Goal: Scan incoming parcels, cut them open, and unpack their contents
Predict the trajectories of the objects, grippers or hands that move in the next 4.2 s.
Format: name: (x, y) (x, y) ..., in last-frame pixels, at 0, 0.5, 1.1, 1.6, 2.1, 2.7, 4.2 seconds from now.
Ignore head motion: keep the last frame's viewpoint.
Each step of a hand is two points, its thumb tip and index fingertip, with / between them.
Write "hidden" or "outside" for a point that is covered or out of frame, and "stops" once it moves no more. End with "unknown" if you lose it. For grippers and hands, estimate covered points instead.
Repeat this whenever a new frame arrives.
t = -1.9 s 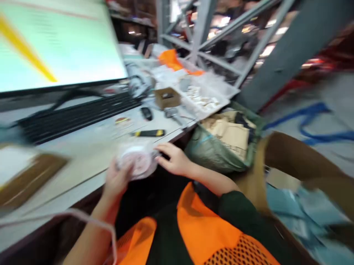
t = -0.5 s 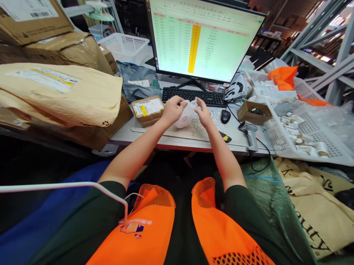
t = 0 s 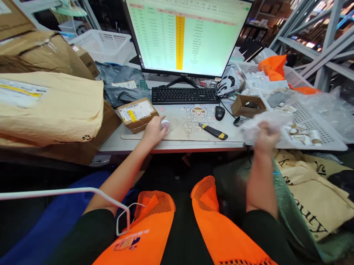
round white cosmetic compact: (165, 127) (178, 131) (180, 151) (174, 150) (175, 141) (171, 132) (161, 136)
clear bubble wrap pouch: (264, 125) (287, 158) (314, 199) stops
grey handheld barcode scanner: (243, 124) (243, 124) (243, 124) (243, 124) (231, 134) (210, 151) (243, 121)
left hand: (168, 128)/(167, 118) (177, 129)/(183, 125) (177, 141)/(189, 145) (167, 140)/(182, 142) (177, 142)/(171, 136) (173, 135)/(164, 129) (161, 133)/(156, 132)
right hand: (263, 120)/(258, 120) (287, 156)/(294, 145) (172, 156)/(176, 139) (213, 144)/(216, 134) unknown

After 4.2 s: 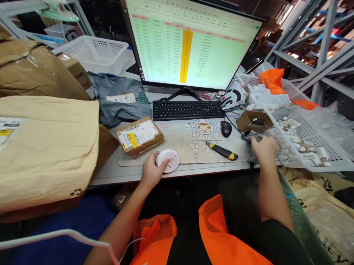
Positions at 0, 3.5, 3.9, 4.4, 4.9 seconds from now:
grey handheld barcode scanner: (254, 140) (297, 174) (255, 144) (249, 160) (247, 166)
small cardboard parcel with shipping label: (139, 136) (144, 137) (144, 140) (173, 161) (178, 152)
left hand: (168, 158)/(161, 155) (148, 145)/(134, 130) (149, 159)/(130, 135) (170, 180)/(179, 148) (178, 159)/(180, 133)
right hand: (245, 137)/(247, 138) (271, 215)/(263, 210) (255, 153)/(261, 150) (237, 173)/(238, 168) (238, 177)/(236, 170)

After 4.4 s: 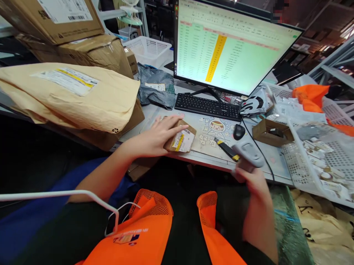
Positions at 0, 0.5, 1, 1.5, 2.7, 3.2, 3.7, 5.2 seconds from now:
grey handheld barcode scanner: (248, 156) (245, 162) (226, 164) (268, 161) (268, 157) stops
small cardboard parcel with shipping label: (180, 138) (186, 133) (186, 132) hidden (166, 139) (183, 133) (183, 127) (179, 124)
black and yellow utility knife: (227, 150) (227, 150) (227, 150) (227, 150) (222, 142) (221, 150) (204, 144) (193, 142)
left hand: (173, 151)/(187, 127) (184, 138)/(192, 118) (181, 128)/(188, 116) unknown
right hand: (234, 168)/(237, 165) (235, 172)/(236, 168) (218, 177)/(217, 165) (261, 161)/(265, 161) (220, 137)/(224, 134) (218, 155)/(219, 144) (201, 151)/(200, 141) (190, 149)/(190, 139)

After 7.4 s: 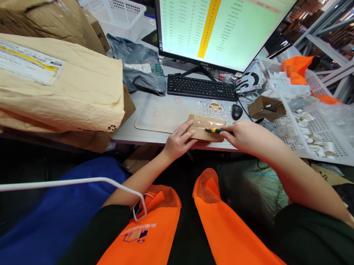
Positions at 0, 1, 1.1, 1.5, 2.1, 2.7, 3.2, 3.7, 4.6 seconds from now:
small cardboard parcel with shipping label: (207, 129) (208, 124) (206, 121) (199, 122) (199, 120) (207, 120) (193, 122) stops
black and yellow utility knife: (219, 131) (233, 127) (225, 126) (230, 131) stops
left hand: (196, 140)/(194, 134) (203, 133)/(207, 118) (212, 137)/(209, 117) (202, 136)/(203, 118) (200, 131)/(204, 125) (208, 129)/(205, 128) (184, 128)/(180, 129) (189, 112)/(185, 101) (179, 112)/(179, 102)
right hand: (218, 133)/(219, 135) (234, 130)/(233, 125) (227, 128)/(226, 121) (212, 134)/(206, 128) (204, 130)/(205, 129) (223, 126)/(215, 126) (210, 126)/(203, 124) (201, 123)/(203, 124) (197, 124)/(202, 126)

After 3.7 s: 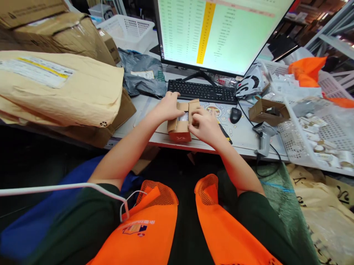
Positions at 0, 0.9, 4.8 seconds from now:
left hand: (183, 113)/(179, 103) (169, 113)/(172, 104) (166, 96)/(162, 93)
right hand: (191, 124)/(193, 125) (187, 125)/(192, 127) (225, 159)/(221, 154)

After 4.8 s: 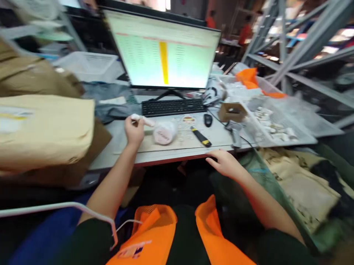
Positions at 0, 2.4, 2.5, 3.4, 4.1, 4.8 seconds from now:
grey handheld barcode scanner: (235, 132) (222, 132) (224, 127) (226, 134) stops
small white and gold bottle: (136, 119) (179, 143) (184, 148) (271, 115) hidden hidden
left hand: (139, 118)/(134, 115) (184, 148)/(176, 129) (187, 154)/(181, 133) (167, 139)/(161, 129) (158, 128)/(161, 126) (155, 122)/(155, 125)
right hand: (207, 159)/(203, 156) (221, 131)/(223, 131) (217, 133)/(220, 130) (265, 116)/(268, 114) (166, 131)/(163, 126) (174, 130)/(172, 128)

